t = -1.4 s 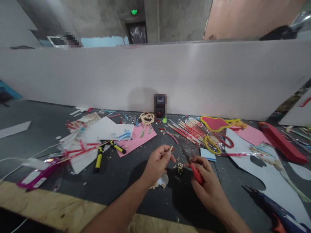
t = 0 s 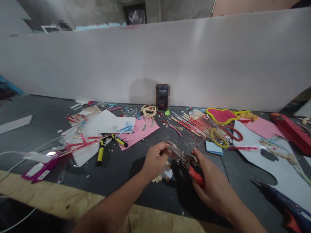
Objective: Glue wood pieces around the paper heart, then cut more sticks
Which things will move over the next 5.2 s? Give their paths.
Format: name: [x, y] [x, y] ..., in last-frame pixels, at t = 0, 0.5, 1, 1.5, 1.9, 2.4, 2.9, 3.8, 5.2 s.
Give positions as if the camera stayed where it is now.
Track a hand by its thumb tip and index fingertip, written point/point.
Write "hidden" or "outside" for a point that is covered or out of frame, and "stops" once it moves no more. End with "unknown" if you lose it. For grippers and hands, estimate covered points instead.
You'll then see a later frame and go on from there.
left hand: [171, 151]/[175, 153] [172, 153]/[177, 156] [176, 157]/[177, 157] [175, 152]/[176, 151] [175, 156]/[176, 155] [175, 153]/[175, 155] [176, 157]/[174, 156] [175, 155]/[172, 157] [173, 153]/[175, 152]
right hand: [198, 176]/[193, 151] [196, 179]/[188, 157] [200, 178]/[189, 155] [200, 176]/[190, 156] [200, 175]/[189, 154] [199, 178]/[189, 157] [199, 175]/[188, 154] stops

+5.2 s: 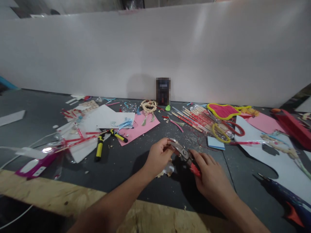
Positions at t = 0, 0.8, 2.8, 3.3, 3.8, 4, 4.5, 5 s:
red-handled cutting shears: [188, 159] [188, 160] hidden [264, 140] [258, 138] [257, 138] [230, 139] [227, 140]
thin wooden stick: [172, 143] [172, 144] [201, 134] hidden hidden hidden [188, 145] [175, 143]
left hand: [176, 148]/[177, 147] [176, 148]/[178, 147] [204, 138]/[204, 139] [209, 138]/[208, 140] [210, 139]/[209, 140] [210, 137]/[209, 138] [189, 150]/[191, 150] [179, 145]/[182, 142]

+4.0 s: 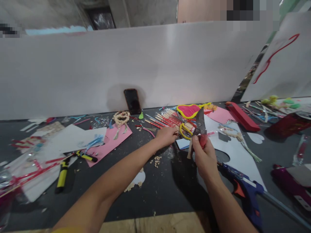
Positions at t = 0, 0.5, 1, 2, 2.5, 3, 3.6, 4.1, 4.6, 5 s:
red-handled cutting shears: [201, 131] [184, 135] [177, 138] [155, 161] [154, 162] [154, 164] [156, 164] [157, 167] [156, 163] [156, 166]
thin wooden stick: hidden [157, 149] [139, 150] [134, 153] [134, 155] [135, 156] [135, 154] [133, 157] stops
left hand: [176, 136]/[177, 137] [157, 153]/[160, 153] [141, 152]/[147, 148] [137, 154]/[140, 155] [138, 156]/[141, 156] [137, 158]/[141, 159] [137, 159]/[141, 161] [137, 161]/[137, 165] [139, 160]/[140, 158] [138, 162]/[136, 164]
right hand: [194, 136]/[195, 143] [181, 141]/[185, 151] [177, 147]/[172, 147] [161, 165]/[157, 162] [159, 166]/[156, 164] [162, 168]/[156, 152] [164, 169]/[156, 157] [165, 172]/[155, 158] [165, 169]/[157, 155] [165, 172]/[155, 157]

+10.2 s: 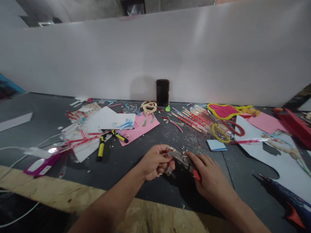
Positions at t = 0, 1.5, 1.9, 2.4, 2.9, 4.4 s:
red-handled cutting shears: [188, 164] [188, 163] [186, 165] [192, 167] [218, 142] [219, 145]
thin wooden stick: [171, 149] [171, 149] [170, 148] [171, 150] [170, 147] [183, 144]
left hand: [175, 156]/[173, 156] [176, 155]/[174, 155] [175, 153]/[174, 154] [173, 149]/[170, 154] [174, 148]/[171, 150] [186, 149]/[187, 148]
right hand: [197, 172]/[186, 154] [198, 170]/[187, 152] [195, 174]/[186, 157] [192, 175]/[185, 164] [210, 150]/[211, 144] [216, 150]/[205, 151]

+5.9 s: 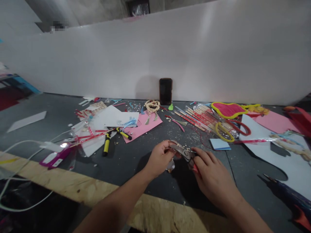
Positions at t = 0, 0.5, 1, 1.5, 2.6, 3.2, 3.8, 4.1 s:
left hand: [177, 149]/[179, 148] [176, 149]/[178, 149] [176, 150]/[178, 151] [177, 156]/[176, 155] [179, 154]/[175, 153] [176, 151]/[177, 151] [178, 154]/[175, 154] [178, 152]/[178, 150]
right hand: [195, 165]/[191, 161] [196, 166]/[192, 149] [197, 167]/[190, 153] [198, 167]/[188, 150] [197, 167]/[188, 151] [199, 167]/[189, 152] [198, 169]/[188, 153] [200, 168]/[190, 152]

